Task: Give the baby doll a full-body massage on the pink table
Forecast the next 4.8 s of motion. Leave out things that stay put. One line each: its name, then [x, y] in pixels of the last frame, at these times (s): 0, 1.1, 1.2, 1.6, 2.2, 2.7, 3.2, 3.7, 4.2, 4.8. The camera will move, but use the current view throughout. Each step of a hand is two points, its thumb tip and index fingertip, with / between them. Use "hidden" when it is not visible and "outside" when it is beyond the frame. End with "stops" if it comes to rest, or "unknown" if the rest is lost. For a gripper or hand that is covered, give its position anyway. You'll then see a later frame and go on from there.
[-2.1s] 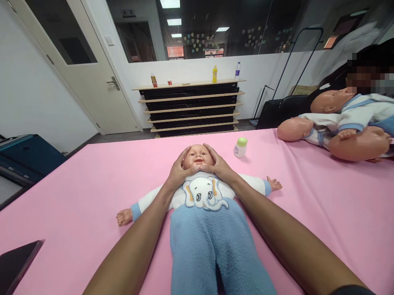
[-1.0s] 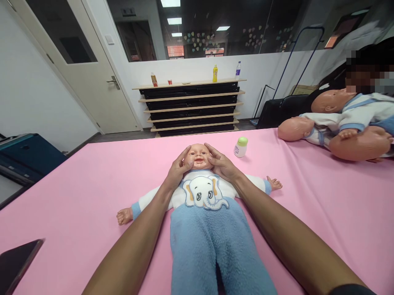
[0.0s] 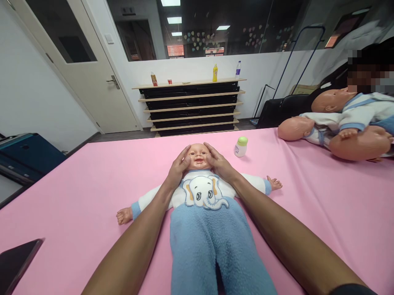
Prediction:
left hand: [192, 159]/[190, 146] [196, 164]/[191, 146] [194, 162]/[190, 146] [195, 162]/[190, 146] [188, 156]/[191, 146] [195, 162]/[191, 146] [198, 165]/[190, 146] [189, 156]/[191, 146] [195, 162]/[191, 146] [197, 164]/[191, 146]
right hand: [207, 157]/[206, 142] [204, 165]/[205, 143] [207, 162]/[205, 143] [203, 164]/[206, 143] [210, 153]/[205, 143] [206, 163]/[206, 143] [202, 167]/[206, 142] [211, 152]/[206, 143] [206, 163]/[205, 143] [203, 165]/[206, 142]

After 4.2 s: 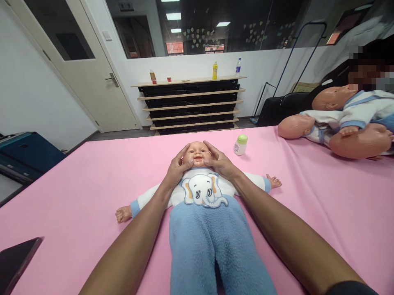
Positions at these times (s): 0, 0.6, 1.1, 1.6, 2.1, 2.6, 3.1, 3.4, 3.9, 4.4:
left hand: [194, 160]/[190, 144] [196, 162]/[190, 144] [188, 154]/[190, 144] [191, 157]/[190, 144] [197, 163]/[189, 144] [186, 153]/[190, 145] [193, 159]/[190, 144] [191, 156]/[190, 145] [193, 158]/[190, 144] [185, 153]/[188, 144]
right hand: [205, 162]/[205, 142] [202, 163]/[205, 141] [210, 150]/[205, 141] [207, 158]/[205, 141] [202, 165]/[206, 141] [210, 150]/[205, 142] [206, 159]/[205, 141] [209, 151]/[205, 141] [207, 156]/[205, 142] [210, 149]/[206, 141]

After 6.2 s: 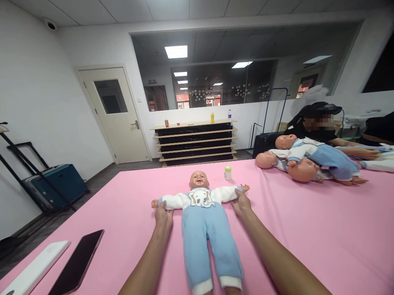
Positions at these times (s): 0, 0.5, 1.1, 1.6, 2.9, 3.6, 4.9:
left hand: [167, 200]/[164, 197] [189, 189]/[199, 186] unknown
right hand: [236, 188]/[239, 185] [199, 205]/[198, 193] [239, 186]/[241, 182] [227, 180]/[228, 174] [230, 184]/[236, 176] [208, 200]/[203, 189] [210, 198]/[205, 187]

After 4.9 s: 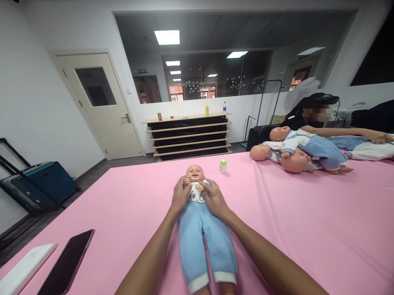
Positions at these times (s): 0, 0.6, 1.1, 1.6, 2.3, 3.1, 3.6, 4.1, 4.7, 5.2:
left hand: [190, 183]/[189, 176] [159, 193]/[156, 194] unknown
right hand: [206, 191]/[201, 181] [240, 184]/[242, 180] [198, 196]/[193, 187] [214, 184]/[214, 175] [226, 176]/[229, 171] [224, 181]/[224, 173] [236, 183]/[240, 178] [212, 170]/[213, 171] [213, 171]/[215, 171] [234, 203]/[235, 197]

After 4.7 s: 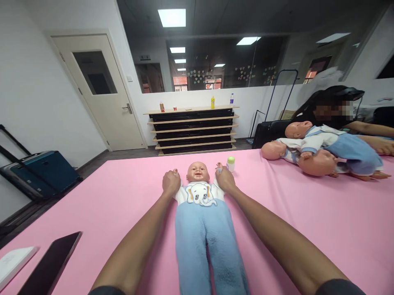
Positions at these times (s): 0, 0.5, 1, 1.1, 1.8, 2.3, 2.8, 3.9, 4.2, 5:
left hand: [178, 172]/[176, 174] [165, 218]/[165, 205] [163, 211]/[159, 197] [165, 194]/[158, 181] [183, 175]/[183, 177] [170, 175]/[167, 165] [167, 229]/[166, 232] [184, 177]/[182, 177] [178, 171]/[177, 170] [163, 229]/[163, 230]
right hand: [220, 171]/[221, 170] [247, 213]/[247, 205] [246, 202]/[250, 186] [240, 186]/[246, 170] [217, 173]/[217, 174] [232, 174]/[233, 167] [242, 220]/[244, 219] [216, 175]/[219, 177] [221, 172]/[223, 171] [245, 219]/[243, 210]

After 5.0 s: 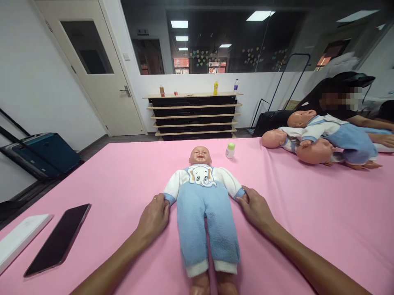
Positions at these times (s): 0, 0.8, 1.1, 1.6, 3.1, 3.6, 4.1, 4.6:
left hand: [166, 202]/[166, 203] [186, 161]/[185, 160] [184, 157]/[183, 159] [168, 180]/[167, 178] [188, 160]/[185, 160] [169, 166]/[166, 160] [169, 202]/[168, 206] [179, 150]/[179, 152]
right hand: [241, 197]/[240, 189] [217, 159]/[218, 160] [218, 158]/[219, 159] [241, 177]/[242, 170] [216, 158]/[217, 160] [237, 162]/[238, 159] [241, 199]/[238, 199] [229, 147]/[228, 147]

